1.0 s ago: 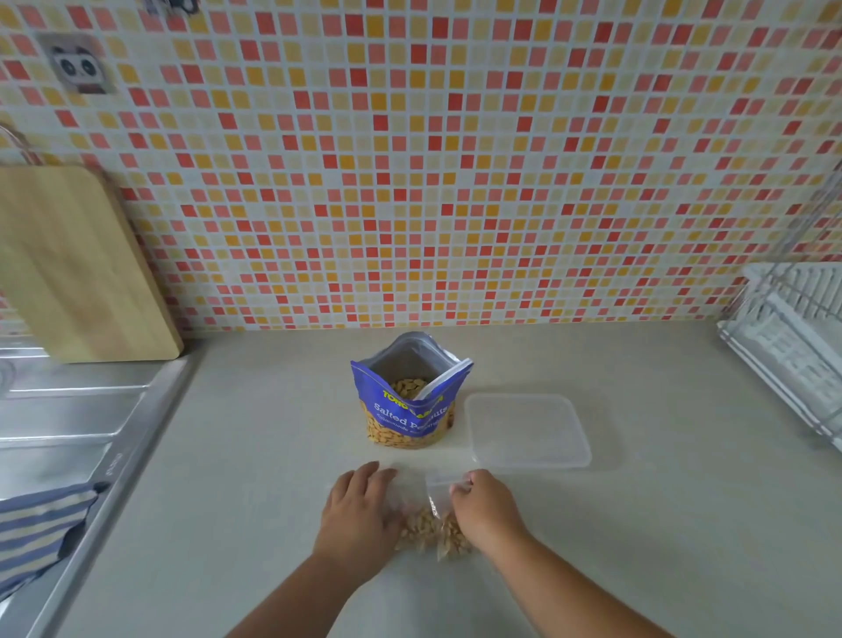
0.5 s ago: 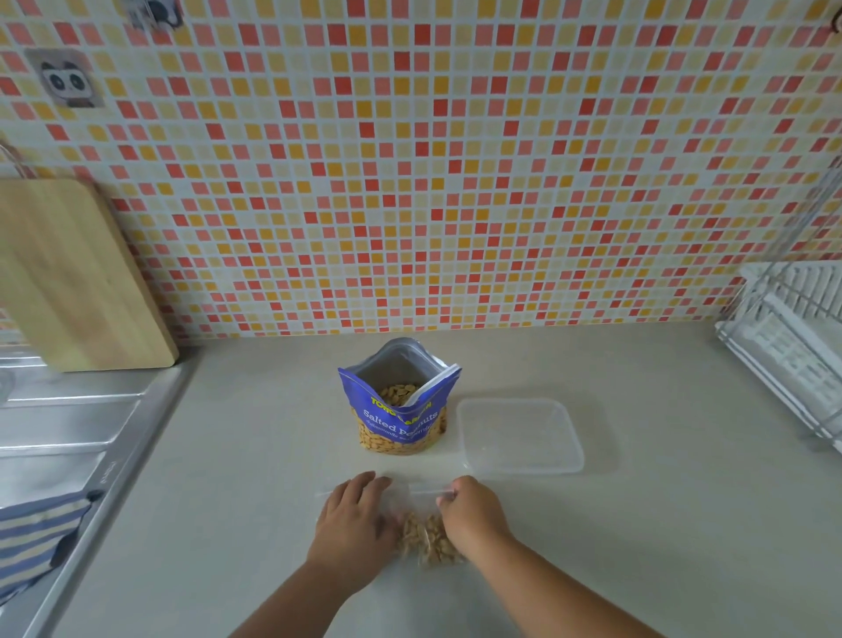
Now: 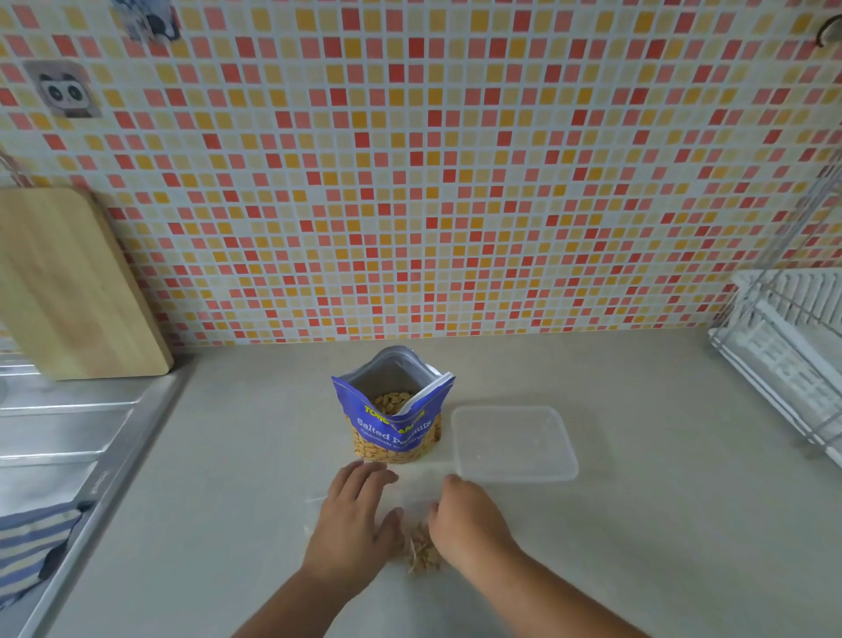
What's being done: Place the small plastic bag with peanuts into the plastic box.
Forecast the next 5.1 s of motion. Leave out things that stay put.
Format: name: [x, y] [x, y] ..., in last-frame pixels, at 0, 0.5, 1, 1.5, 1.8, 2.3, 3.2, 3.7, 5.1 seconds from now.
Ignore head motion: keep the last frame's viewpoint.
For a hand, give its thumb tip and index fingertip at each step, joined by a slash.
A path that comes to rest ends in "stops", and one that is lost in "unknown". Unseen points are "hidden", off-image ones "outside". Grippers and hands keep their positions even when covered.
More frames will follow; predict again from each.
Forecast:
clear plastic box: [513, 447] [513, 447] [520, 513] [512, 551] [527, 566] [517, 561] stops
clear plastic lid: [513, 442] [513, 442] [521, 504] [528, 452] [506, 435] [495, 454] [510, 461] stops
bunch of small peanut bags: [420, 542] [419, 520] [419, 520] [419, 520] [419, 520] [419, 520] [377, 517] [397, 522] [516, 565]
left hand: [397, 513]/[397, 485] [489, 491]/[468, 406] [493, 544]/[490, 457] [457, 594]/[456, 531] [486, 635]/[465, 589] outside/[463, 575] [372, 491]/[374, 478] [405, 470]/[398, 465] [496, 544]/[490, 519]
right hand: [435, 492]/[445, 482] [516, 495]/[488, 400] [530, 558]/[487, 456] [522, 504]/[511, 412] [489, 482]/[502, 408] [486, 462]/[479, 429] [390, 492]/[395, 478] [417, 475]/[441, 483] [538, 538]/[513, 520]

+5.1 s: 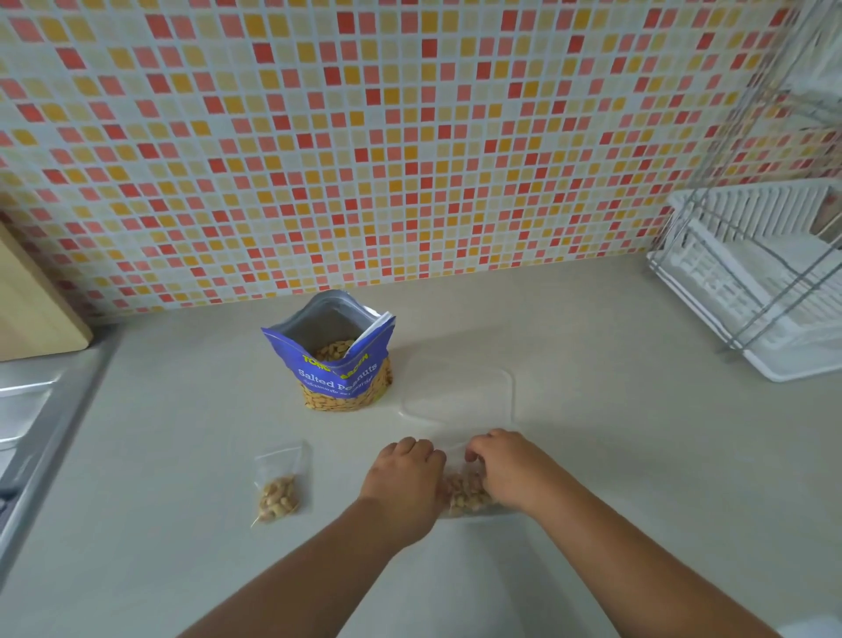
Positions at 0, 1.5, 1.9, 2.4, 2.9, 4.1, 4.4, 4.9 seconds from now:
clear plastic box: [471, 489] [471, 489] [471, 489] [466, 475] [468, 482] [468, 492] [454, 489] [454, 404]
clear plastic lid: [457, 396] [457, 396] [457, 396] [440, 388] [455, 349] [466, 480] [453, 475] [456, 386]
bunch of small peanut bags: [462, 488] [479, 482] stops
small plastic bag of peanuts: [279, 485] [451, 484] [450, 485] [450, 485] [450, 485] [450, 485] hidden hidden
left hand: [446, 473]/[441, 451] [435, 465]/[440, 435] [435, 475]/[421, 422] [446, 535]/[388, 420] [444, 525]/[393, 425] [436, 529]/[397, 429] [417, 496]/[420, 419] [440, 394]/[426, 358]
right hand: [486, 461]/[464, 449] [453, 458]/[457, 451] [462, 409]/[475, 392] [442, 420]/[453, 358] [488, 323]/[478, 324] [479, 429]/[452, 416] [477, 472]/[471, 459] [461, 384]/[455, 361]

